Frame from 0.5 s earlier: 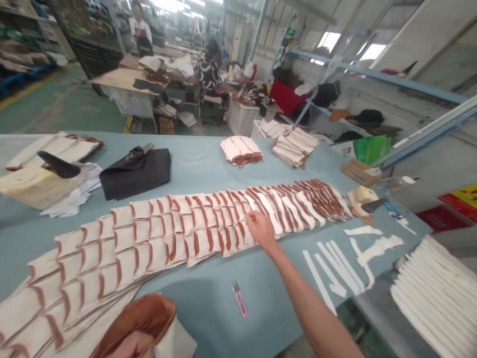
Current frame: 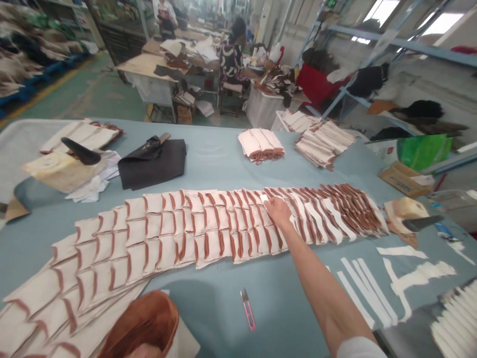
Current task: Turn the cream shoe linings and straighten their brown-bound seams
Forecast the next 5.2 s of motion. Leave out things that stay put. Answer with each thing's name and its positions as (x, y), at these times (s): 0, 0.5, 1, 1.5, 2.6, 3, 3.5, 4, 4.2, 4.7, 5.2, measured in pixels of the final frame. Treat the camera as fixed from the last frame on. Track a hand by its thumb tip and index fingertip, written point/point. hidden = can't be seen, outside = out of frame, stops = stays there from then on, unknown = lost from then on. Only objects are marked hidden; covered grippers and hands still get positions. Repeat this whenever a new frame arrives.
white fabric strip: (267, 202) (203, 294) hidden hidden hidden hidden hidden hidden hidden hidden hidden
right hand: (265, 202)/(269, 199) (211, 285)/(221, 283) unknown

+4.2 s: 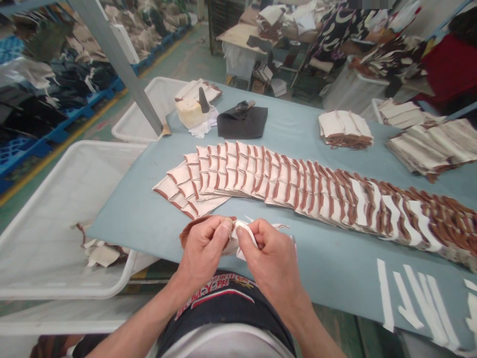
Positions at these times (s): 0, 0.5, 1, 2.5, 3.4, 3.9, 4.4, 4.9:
cream shoe lining with brown seams: (226, 239) (223, 233) (220, 235) (226, 265) (217, 239) (211, 243) (225, 245) (244, 278)
white fabric strip: (244, 236) (242, 234) (240, 236) (234, 245) (244, 232) (247, 225) (257, 276) (258, 327)
left hand: (229, 221)/(221, 245) (228, 220)/(225, 242) (230, 235)/(235, 239) (220, 244)/(225, 245) (225, 236)/(231, 228) (219, 230)/(223, 221) (226, 236)/(232, 239) (244, 272)/(255, 284)
right hand: (241, 229)/(244, 245) (242, 227)/(246, 240) (239, 230)/(245, 241) (243, 260)/(241, 258) (256, 236)/(253, 232) (277, 233)/(267, 226) (289, 258)/(282, 241) (251, 269)/(275, 268)

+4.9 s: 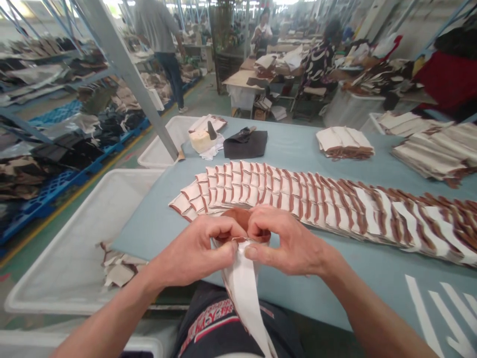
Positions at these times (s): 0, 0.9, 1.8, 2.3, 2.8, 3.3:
cream shoe lining with brown seams: (237, 254) (244, 279) (252, 288) (250, 286) (254, 283) (247, 309)
white fabric strip: (247, 288) (252, 315) (248, 328) (248, 336) (244, 352) outside
left hand: (236, 248)/(245, 259) (235, 262)/(247, 267) (235, 276)/(246, 280) (245, 285)/(227, 290) (264, 323)/(232, 312) (268, 350)/(219, 345)
right hand: (242, 246)/(263, 249) (251, 267)/(266, 273) (255, 278)/(260, 296) (267, 291)/(263, 306) (259, 304)/(265, 321) (255, 320)/(272, 333)

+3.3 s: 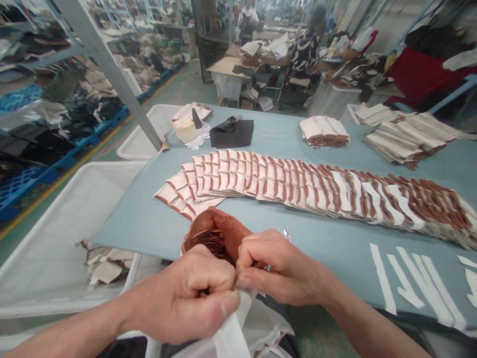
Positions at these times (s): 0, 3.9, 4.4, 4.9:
cream shoe lining with brown seams: (175, 204) (181, 208) (126, 235) (192, 204)
left hand: (244, 295)/(201, 298) (179, 198)/(181, 199) (112, 208)/(119, 208) (177, 181)/(189, 196)
right hand: (234, 276)/(251, 287) (220, 222)/(221, 228) (210, 205)/(209, 210) (212, 210)/(210, 211)

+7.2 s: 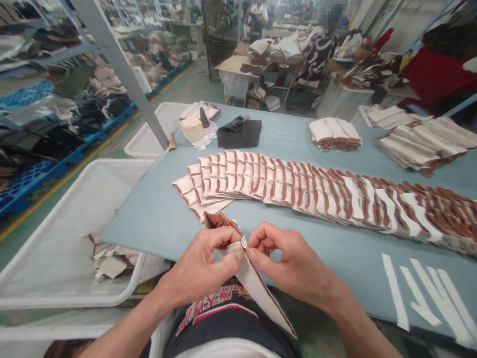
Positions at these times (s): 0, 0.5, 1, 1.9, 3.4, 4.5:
cream shoe lining with brown seams: (243, 265) (245, 261) (243, 262) (243, 259) (228, 259) (228, 238)
left hand: (241, 252)/(242, 264) (241, 255)/(241, 266) (242, 250)/(238, 262) (244, 246)/(241, 260) (220, 224)/(219, 248) (235, 216)/(231, 230)
right hand: (250, 252)/(253, 257) (257, 254)/(255, 263) (253, 250)/(253, 260) (245, 250)/(250, 252) (226, 248)/(232, 262) (252, 231)/(249, 219)

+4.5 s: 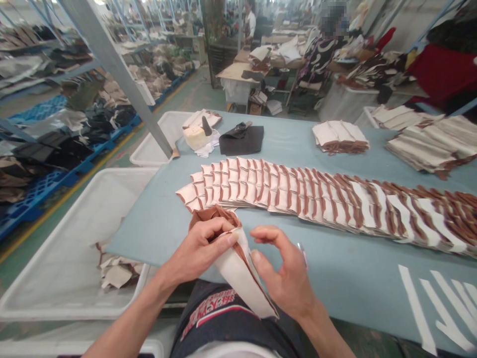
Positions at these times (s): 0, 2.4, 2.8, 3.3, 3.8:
cream shoe lining with brown seams: (233, 259) (264, 213) (234, 237) (222, 256) (227, 263)
white fabric strip: (363, 205) (311, 184) (246, 218) (232, 227) (237, 235)
left hand: (240, 234)/(235, 249) (271, 206)/(269, 216) (248, 213)/(250, 225) (237, 236)/(234, 251) (242, 243)/(240, 264)
right hand: (258, 250)/(255, 237) (308, 185)/(300, 188) (246, 230)/(237, 214) (232, 234)/(228, 236) (241, 234)/(236, 243)

